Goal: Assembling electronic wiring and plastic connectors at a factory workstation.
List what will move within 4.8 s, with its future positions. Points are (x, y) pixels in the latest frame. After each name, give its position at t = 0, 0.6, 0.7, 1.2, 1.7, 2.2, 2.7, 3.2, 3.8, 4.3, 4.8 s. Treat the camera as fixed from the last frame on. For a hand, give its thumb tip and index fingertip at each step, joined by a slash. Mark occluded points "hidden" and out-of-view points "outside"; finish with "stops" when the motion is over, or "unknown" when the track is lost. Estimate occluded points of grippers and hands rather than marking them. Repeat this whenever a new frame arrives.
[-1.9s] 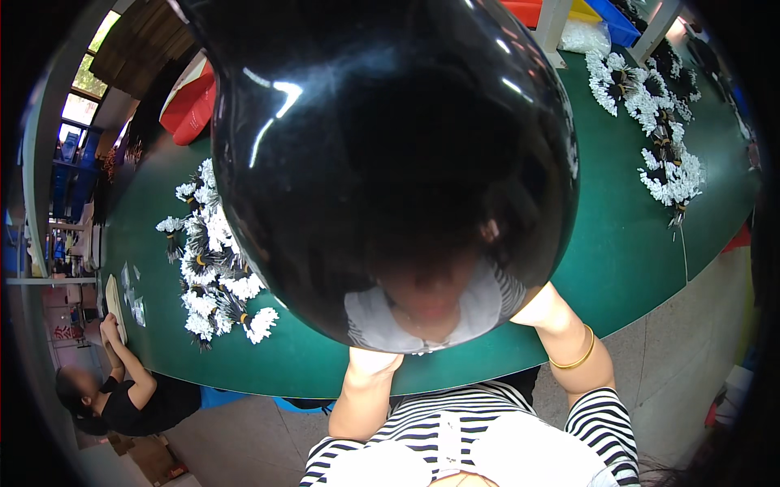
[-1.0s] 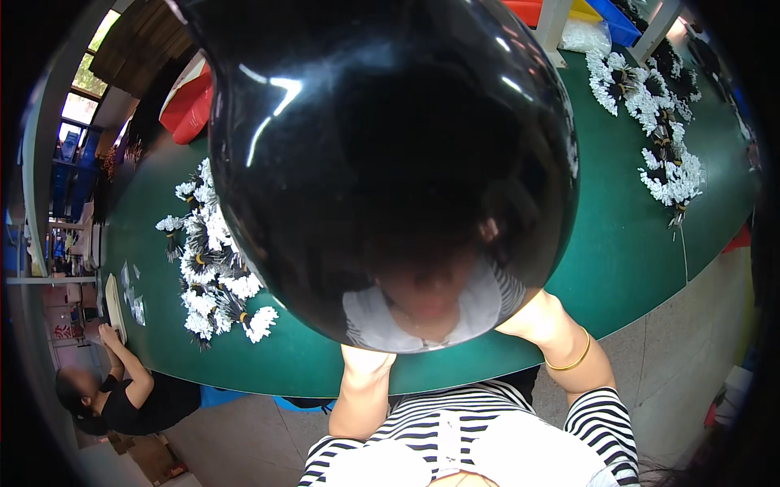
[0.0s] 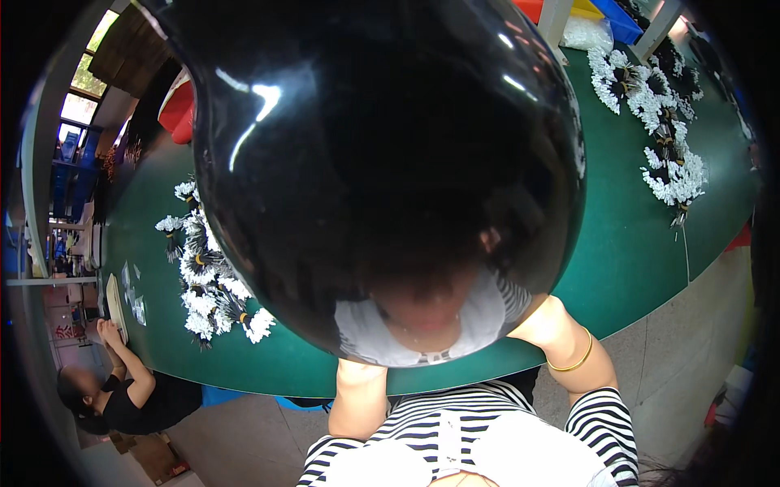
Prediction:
left hand: (392, 300)/(394, 278) (412, 302)/(413, 275) (405, 299)/(403, 272) (415, 291)/(408, 259) (387, 288)/(390, 262) (417, 291)/(416, 277) (399, 288)/(398, 274) (400, 296)/(401, 282) (394, 293)/(400, 267) (401, 283)/(385, 253) (409, 289)/(399, 262)
right hand: (450, 278)/(435, 263) (439, 277)/(439, 255) (445, 272)/(444, 253) (447, 262)/(445, 251) (452, 267)/(449, 253) (444, 273)/(442, 261) (448, 272)/(439, 260) (449, 277)/(437, 264) (449, 277)/(434, 261) (449, 276)/(434, 260) (443, 271)/(441, 248)

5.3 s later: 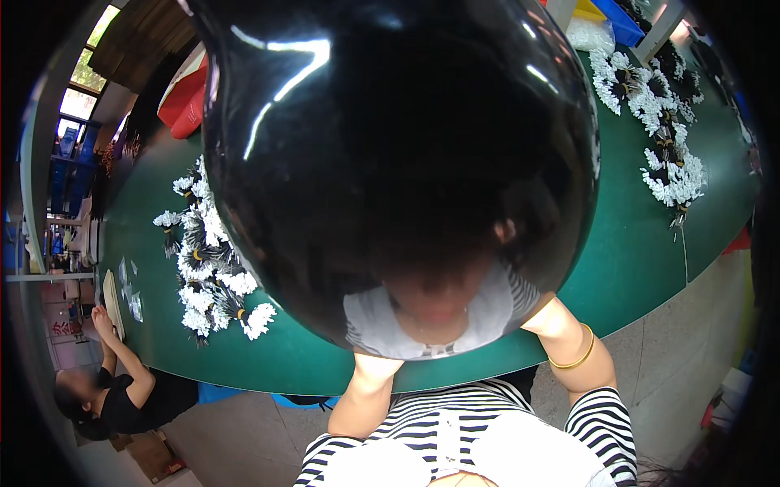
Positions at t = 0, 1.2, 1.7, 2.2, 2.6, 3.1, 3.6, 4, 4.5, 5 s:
left hand: (419, 292)/(400, 253) (396, 282)/(364, 244) (400, 282)/(392, 254) (391, 279)/(386, 262) (401, 282)/(401, 269) (413, 299)/(411, 292) (424, 303)/(424, 288) (398, 293)/(401, 275) (440, 290)/(419, 254) (396, 299)/(398, 276)
right hand: (440, 265)/(440, 252) (446, 273)/(433, 259) (445, 274)/(433, 261) (446, 277)/(438, 261) (444, 270)/(439, 254) (446, 266)/(441, 259) (444, 271)/(439, 263) (443, 261)/(440, 251) (456, 241)/(447, 227) (439, 287)/(431, 251)

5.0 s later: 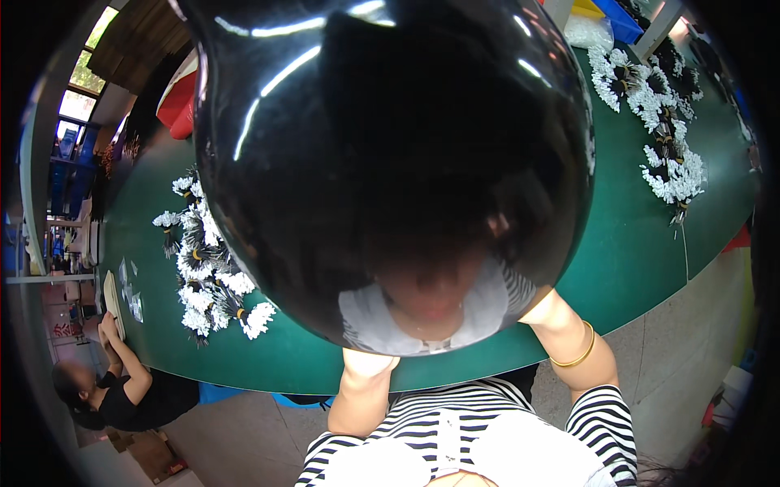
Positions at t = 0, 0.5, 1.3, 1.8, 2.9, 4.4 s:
left hand: (396, 295)/(399, 273) (403, 278)/(423, 252) (403, 274)/(405, 255) (435, 326)/(430, 279) (391, 275)/(380, 257) (406, 278)/(408, 272)
right hand: (440, 283)/(431, 247) (448, 263)/(437, 243) (449, 260)/(434, 251) (445, 256)/(433, 252) (445, 267)/(435, 257) (447, 256)/(443, 247)

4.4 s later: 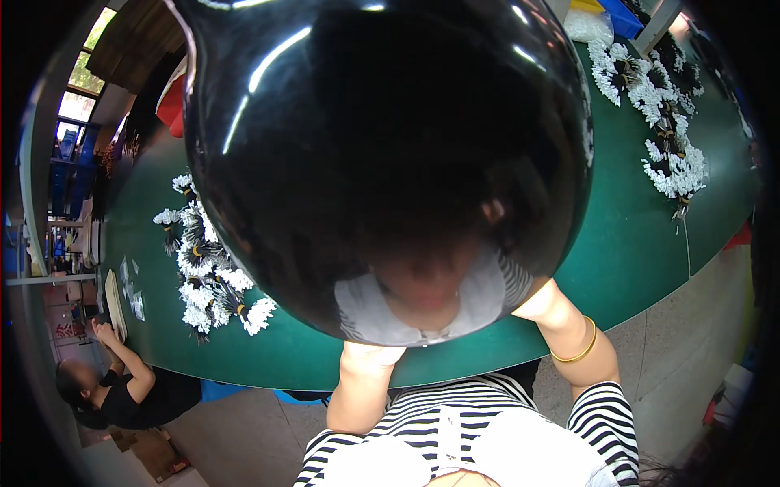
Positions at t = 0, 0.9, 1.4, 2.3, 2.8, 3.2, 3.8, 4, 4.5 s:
left hand: (405, 273)/(407, 266) (399, 267)/(396, 263) (402, 267)/(395, 263) (396, 272)/(403, 256) (419, 283)/(422, 257) (423, 285)/(425, 261) (412, 278)/(417, 255) (414, 284)/(413, 271) (398, 281)/(403, 277)
right hand: (445, 251)/(441, 241) (449, 270)/(438, 259) (443, 263)/(437, 245) (453, 264)/(444, 233) (446, 271)/(439, 242) (450, 269)/(442, 244) (458, 260)/(449, 240) (445, 273)/(437, 253) (447, 270)/(436, 257)

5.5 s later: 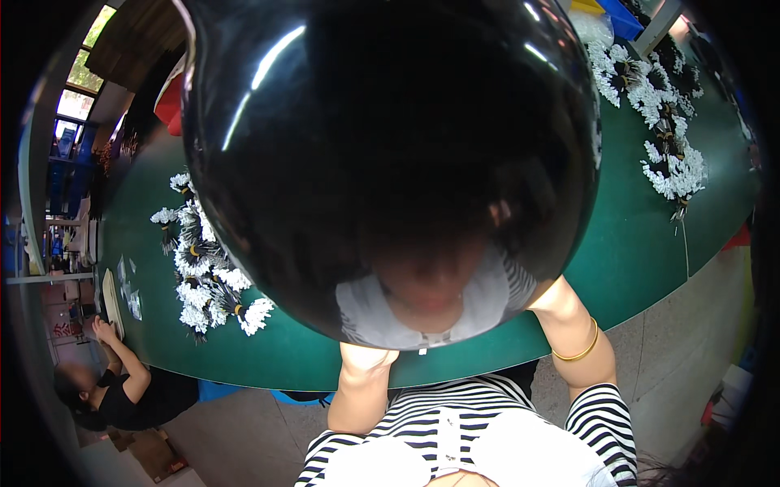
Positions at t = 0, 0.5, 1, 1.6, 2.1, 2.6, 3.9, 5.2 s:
left hand: (393, 277)/(397, 272) (375, 277)/(385, 258) (411, 291)/(405, 260) (383, 277)/(372, 254) (389, 282)/(397, 265) (398, 279)/(373, 247) (422, 284)/(426, 262) (374, 281)/(361, 251)
right hand: (449, 264)/(447, 251) (448, 263)/(445, 254) (447, 261)/(444, 252) (447, 256)/(447, 233) (442, 261)/(436, 247) (446, 267)/(431, 247) (460, 217)/(459, 193) (445, 260)/(439, 243)

